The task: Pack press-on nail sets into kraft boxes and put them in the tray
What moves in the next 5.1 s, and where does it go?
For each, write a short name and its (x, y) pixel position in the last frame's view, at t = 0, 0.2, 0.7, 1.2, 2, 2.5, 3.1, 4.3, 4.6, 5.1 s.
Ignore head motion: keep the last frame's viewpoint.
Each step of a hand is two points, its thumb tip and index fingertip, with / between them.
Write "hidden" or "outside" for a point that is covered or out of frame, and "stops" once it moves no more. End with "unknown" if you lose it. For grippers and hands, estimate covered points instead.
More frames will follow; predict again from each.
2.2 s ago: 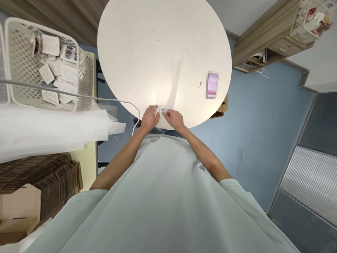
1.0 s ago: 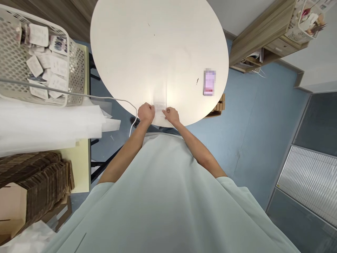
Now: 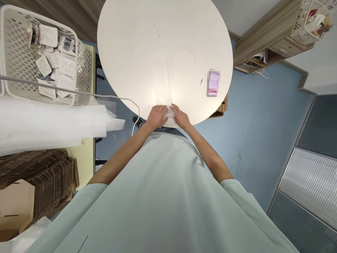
left hand: (166, 118)/(170, 110) (167, 116)/(170, 109) (160, 104)/(157, 100) (165, 100)/(159, 87) (166, 119)/(163, 105) (160, 104)/(160, 105) (160, 98)/(157, 87) (162, 104)/(160, 106) (162, 103)/(159, 104) (162, 106)/(158, 104)
right hand: (176, 115)/(170, 107) (173, 114)/(168, 107) (170, 102)/(170, 101) (167, 101)/(166, 93) (168, 116)/(167, 106) (169, 102)/(169, 103) (167, 97)/(168, 90) (169, 102)/(170, 106) (170, 100)/(173, 96) (166, 103)/(164, 96)

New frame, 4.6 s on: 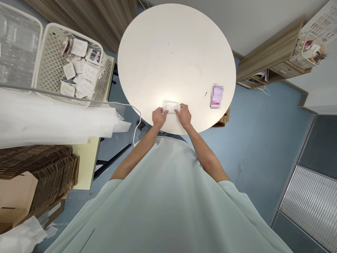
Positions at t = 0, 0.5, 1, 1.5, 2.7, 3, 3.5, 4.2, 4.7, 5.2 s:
white foam wrapping sheet: (171, 107) (168, 104) (151, 105) (147, 105) stops
kraft cardboard mailer box: (16, 197) (16, 197) (16, 197) (16, 197) (6, 176) (5, 175) (8, 174) outside outside (125, 91)
left hand: (168, 110)/(165, 111) (167, 113)/(164, 111) (146, 112)/(146, 107) (135, 113)/(135, 109) (41, 178)/(34, 175) (41, 182)/(45, 174) (24, 182)/(45, 173) outside outside (145, 130)/(159, 123)
right hand: (176, 108)/(179, 105) (171, 111)/(170, 105) (153, 114)/(153, 108) (153, 114)/(151, 114) (61, 167)/(66, 166) (39, 183)/(41, 183) (56, 175)/(60, 173) (49, 180)/(50, 183) outside (169, 113)/(174, 119)

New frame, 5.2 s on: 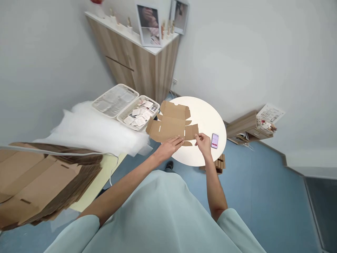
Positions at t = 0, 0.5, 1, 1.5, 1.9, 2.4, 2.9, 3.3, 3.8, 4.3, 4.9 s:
kraft cardboard mailer box: (173, 123) (194, 137) (192, 141) stops
left hand: (176, 145)/(185, 142) (190, 154)/(197, 153) (177, 151)/(182, 149) (176, 150)/(179, 152) (178, 149)/(179, 149) (179, 147)/(181, 143) (177, 144)/(174, 143) (184, 147)/(181, 145) (180, 146)/(179, 147) stops
right hand: (195, 134)/(195, 139) (206, 146)/(205, 152) (203, 151)/(203, 151) (194, 143)/(198, 137) (187, 157)/(195, 141) (188, 154)/(195, 141) (188, 154)/(194, 142) (187, 155)/(194, 141) (187, 156)/(193, 141) (189, 154)/(194, 142) (200, 153)/(200, 154)

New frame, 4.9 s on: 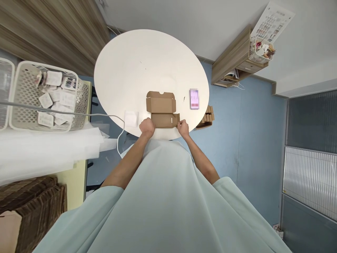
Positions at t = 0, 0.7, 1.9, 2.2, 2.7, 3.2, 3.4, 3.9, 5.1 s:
white foam wrapping sheet: (131, 118) (131, 118) (132, 118) (133, 117) (147, 116) (161, 119) (161, 120) (161, 120) (161, 113)
left hand: (151, 123)/(150, 123) (150, 125)/(151, 124) (135, 121)/(125, 120) (135, 121)/(126, 117) (146, 118)/(140, 119) (159, 121)/(153, 120) (159, 122)/(155, 122) (158, 124)/(157, 123) (152, 104)/(145, 92)
right hand: (179, 122)/(179, 123) (172, 121)/(172, 124) (173, 120)/(172, 123) (172, 122)/(171, 124) (161, 119)/(161, 117) (163, 120)/(165, 120) (164, 122)/(165, 122) (165, 121)/(165, 123) (172, 102)/(173, 95)

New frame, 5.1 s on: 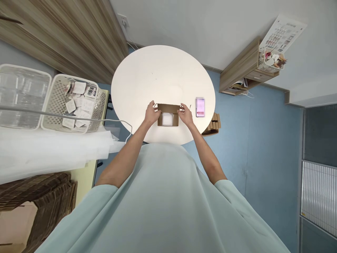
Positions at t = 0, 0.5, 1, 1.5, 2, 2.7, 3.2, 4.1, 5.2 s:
kraft cardboard mailer box: (168, 114) (168, 121) (168, 123) (169, 126) (169, 125) (169, 123) (173, 126) (173, 126) (172, 135)
left hand: (160, 111)/(154, 100) (159, 130)/(157, 117) (159, 131)/(160, 125) (159, 136)/(161, 130) (159, 136)/(161, 130) (159, 134)/(159, 126) (161, 126)/(162, 127) (163, 127)/(163, 123) (163, 142)/(162, 138)
right hand: (178, 110)/(180, 103) (178, 129)/(178, 119) (179, 132)/(177, 125) (179, 135)/(177, 131) (179, 134)/(178, 130) (178, 131)/(177, 127) (183, 126)/(182, 128) (183, 125)/(182, 122) (181, 138)/(180, 137)

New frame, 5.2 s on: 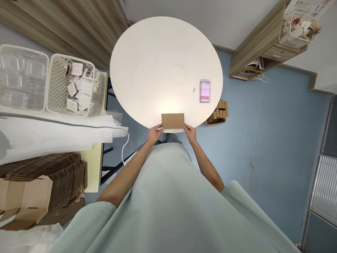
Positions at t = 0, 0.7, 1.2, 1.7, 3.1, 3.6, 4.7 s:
kraft cardboard mailer box: (173, 121) (200, 139) (215, 141) (232, 128) (209, 115) (216, 112) hidden
left hand: (164, 128)/(164, 124) (189, 143)/(189, 138) (203, 142)/(202, 139) unknown
right hand: (183, 125)/(182, 123) (209, 152)/(209, 146) (222, 153)/(223, 152) (233, 134)/(235, 135) (208, 119)/(206, 119) (221, 124)/(218, 122) (225, 129)/(222, 130)

